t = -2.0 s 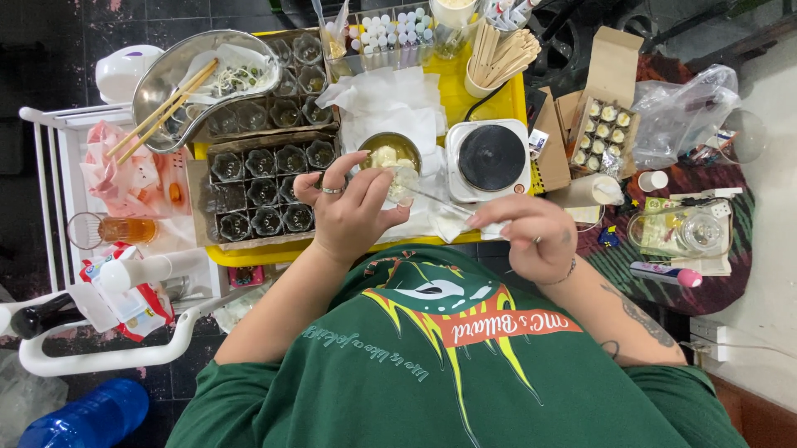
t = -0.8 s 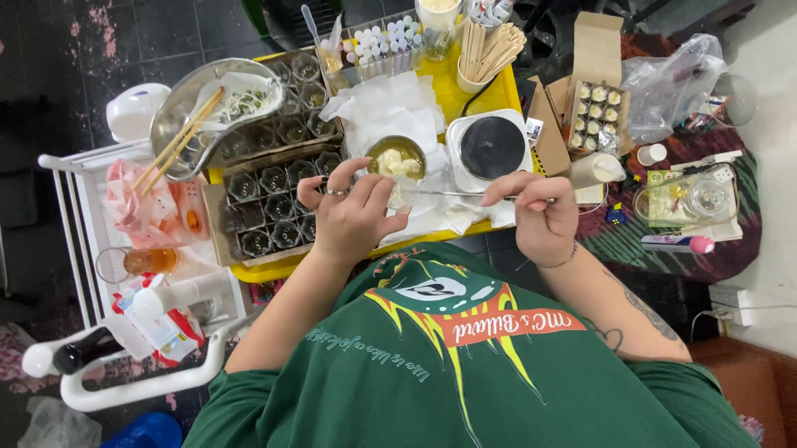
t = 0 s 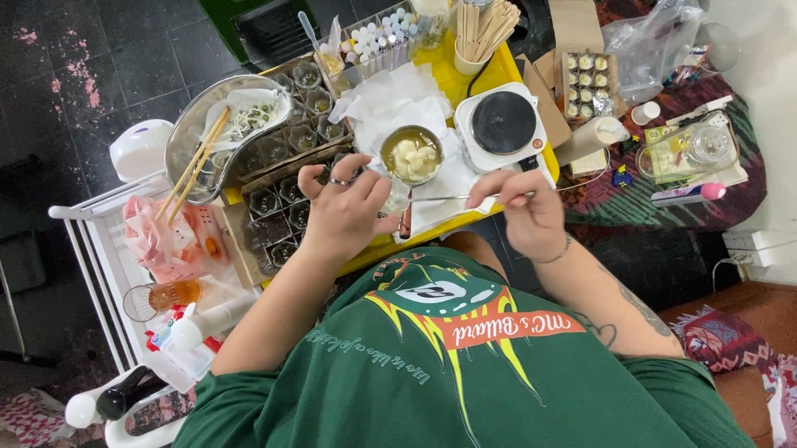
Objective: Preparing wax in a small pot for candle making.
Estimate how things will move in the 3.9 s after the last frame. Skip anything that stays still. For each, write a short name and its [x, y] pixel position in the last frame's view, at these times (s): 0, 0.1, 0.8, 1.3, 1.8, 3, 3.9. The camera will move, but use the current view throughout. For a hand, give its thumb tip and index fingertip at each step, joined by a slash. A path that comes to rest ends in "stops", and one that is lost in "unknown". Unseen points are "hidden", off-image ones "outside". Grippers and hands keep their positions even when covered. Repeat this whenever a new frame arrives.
long thin metal spoon: [458, 198] [464, 197] [456, 202] [443, 199] [451, 190] [444, 191] [442, 203]
right hand: [509, 199]/[504, 197] [522, 205]/[515, 199] [505, 205]/[498, 203] [483, 205]/[483, 206] [494, 193]/[492, 185] [479, 198]/[482, 197] [474, 217]/[478, 208]

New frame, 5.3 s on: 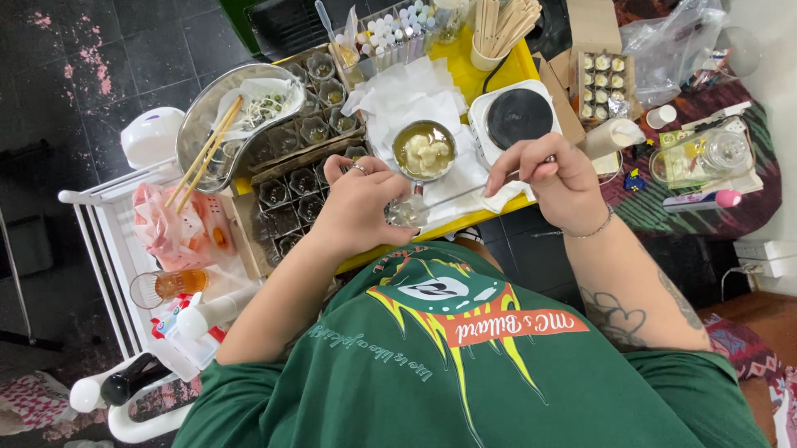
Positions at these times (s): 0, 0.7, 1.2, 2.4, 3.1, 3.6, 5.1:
small clear glass candle cup: [405, 210] [407, 210] [406, 213] [405, 200] [409, 193] [409, 194] [417, 184]
long thin metal spoon: [473, 189] [468, 195] [475, 186] [477, 186] [479, 196] [480, 201] [491, 169]
left hand: [409, 235]/[402, 201] [409, 236]/[401, 203] [408, 235]/[396, 203] [415, 224]/[395, 189] [415, 217]/[397, 185] [415, 212]/[397, 184] [422, 196]/[403, 179]
right hand: [543, 171]/[528, 173] [525, 186]/[511, 183] [540, 177]/[526, 172] [535, 192]/[526, 181] [543, 205]/[527, 195] [543, 211]/[529, 200] [579, 176]/[561, 169]

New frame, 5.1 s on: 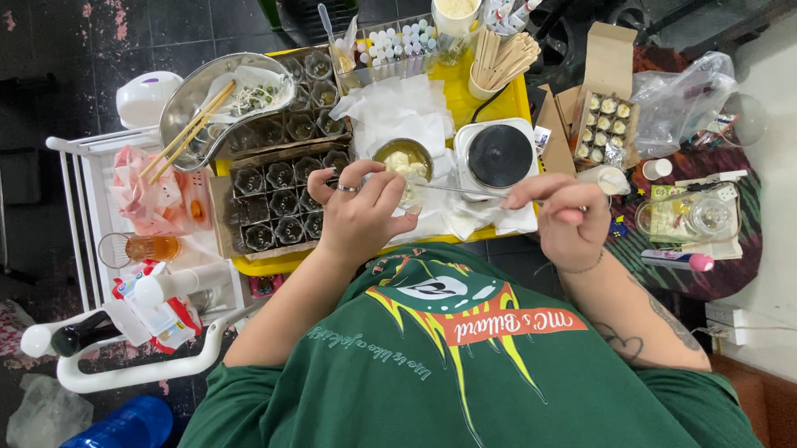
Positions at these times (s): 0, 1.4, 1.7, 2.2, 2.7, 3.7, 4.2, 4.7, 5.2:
long thin metal spoon: [483, 193] [475, 203] [474, 199] [478, 201] [480, 196] [474, 202] [479, 201] [485, 221] [480, 198]
right hand: [564, 216]/[549, 205] [534, 222]/[523, 209] [534, 219]/[519, 209] [545, 219]/[532, 210] [549, 210]/[534, 203] [531, 209]/[521, 204] [548, 208]/[534, 200] [542, 246]/[533, 228] [549, 227]/[536, 216]

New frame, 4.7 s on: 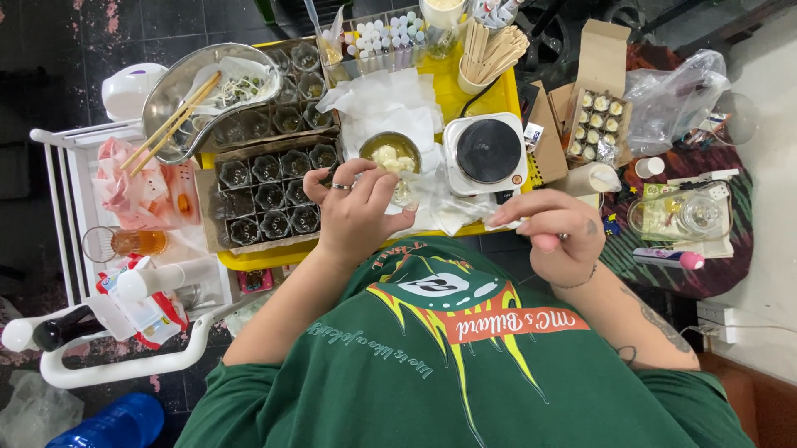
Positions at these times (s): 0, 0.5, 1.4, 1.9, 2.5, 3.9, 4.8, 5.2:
small clear glass candle cup: [405, 192] [407, 191] [400, 204] [402, 205] [404, 204] [389, 169] hidden hidden
long thin metal spoon: [479, 217] [475, 194] [473, 184] [473, 185] [475, 183] [446, 168] [436, 159] [438, 162]
left hand: [411, 205]/[394, 183] [411, 204]/[395, 183] [409, 219]/[392, 189] [407, 227]/[389, 196] [410, 226]/[390, 195] [387, 193]/[380, 156] [368, 174]/[382, 148] [369, 171]/[381, 147]
right hand: [536, 243]/[527, 225] [543, 224]/[530, 212] [544, 181]/[525, 175] [539, 176]/[523, 171] [542, 186]/[527, 176] [497, 165]/[483, 167] [475, 159]/[460, 164] [475, 166]/[462, 168]

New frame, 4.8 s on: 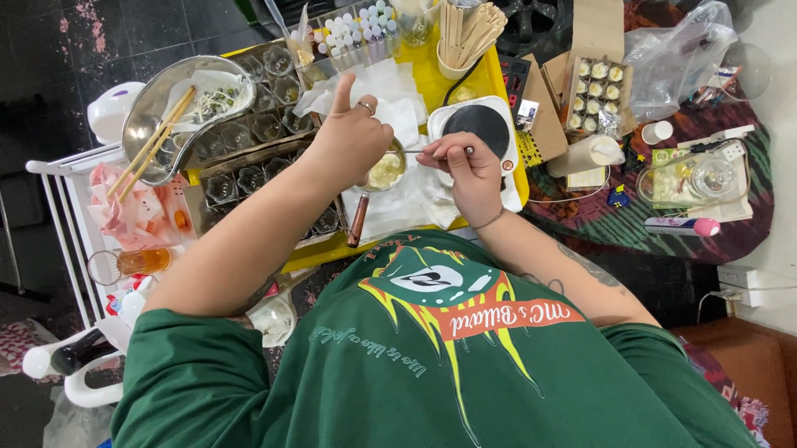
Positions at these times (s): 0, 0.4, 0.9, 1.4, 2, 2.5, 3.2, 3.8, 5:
small clear glass candle cup: hidden hidden hidden [336, 148] [158, 229] [188, 223] [217, 230] stops
long thin metal spoon: [416, 152] [417, 155] [416, 160] [420, 152] [414, 167] [411, 191] [466, 175] [456, 216] [465, 197]
small steel pot with wooden handle: [384, 165] [384, 165] [384, 165] [384, 165] [384, 165] [384, 165] [397, 158] [397, 155] [408, 155]
left hand: [354, 173]/[364, 146] [353, 170]/[362, 145] [353, 170]/[362, 141] [354, 175]/[347, 134] [228, 224]/[199, 214] [246, 227]/[218, 219] [381, 216]/[370, 210] [393, 214]/[382, 224] [384, 225]/[365, 236]
right hand: [455, 147]/[441, 154] [455, 154]/[443, 159] [453, 157]/[443, 162] [458, 158]/[452, 164] [457, 168]/[449, 173] [431, 226]/[430, 223] [518, 204]/[504, 193] [482, 241]/[478, 235] [493, 217]/[487, 218]

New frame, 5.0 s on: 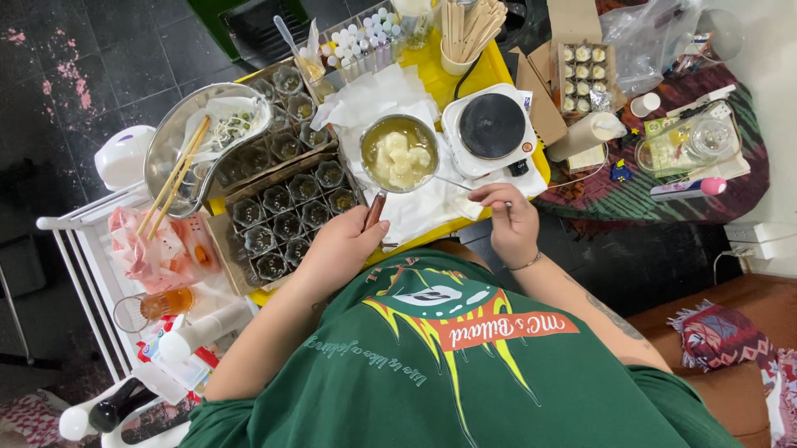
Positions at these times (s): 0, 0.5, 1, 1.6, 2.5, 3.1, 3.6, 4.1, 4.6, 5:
long thin metal spoon: [461, 185] [566, 142] [563, 135] [494, 123] [465, 133] [432, 166] [466, 131] [457, 133] [458, 173] hidden
small steel pot with wooden handle: [400, 153] [434, 140] [456, 126] [443, 134] [442, 131] [451, 131] [454, 133] [464, 135] [491, 138] [491, 137]
left hand: [386, 224]/[370, 237] [424, 212]/[409, 224] [462, 191]/[448, 203] [463, 190]/[448, 209] [468, 198]/[452, 207] [471, 212]/[469, 206] [476, 229]/[465, 194] [489, 200]/[496, 192] [493, 230]/[508, 211] [509, 214]/[519, 201]
right hand: [492, 201]/[486, 203] [632, 177]/[613, 166] [642, 169]/[621, 159] [527, 130]/[524, 134] [486, 129]/[483, 130] [454, 211]/[442, 209] [481, 130]/[482, 132] [476, 134]/[465, 132] [460, 221]/[447, 210] [510, 222]/[504, 213]

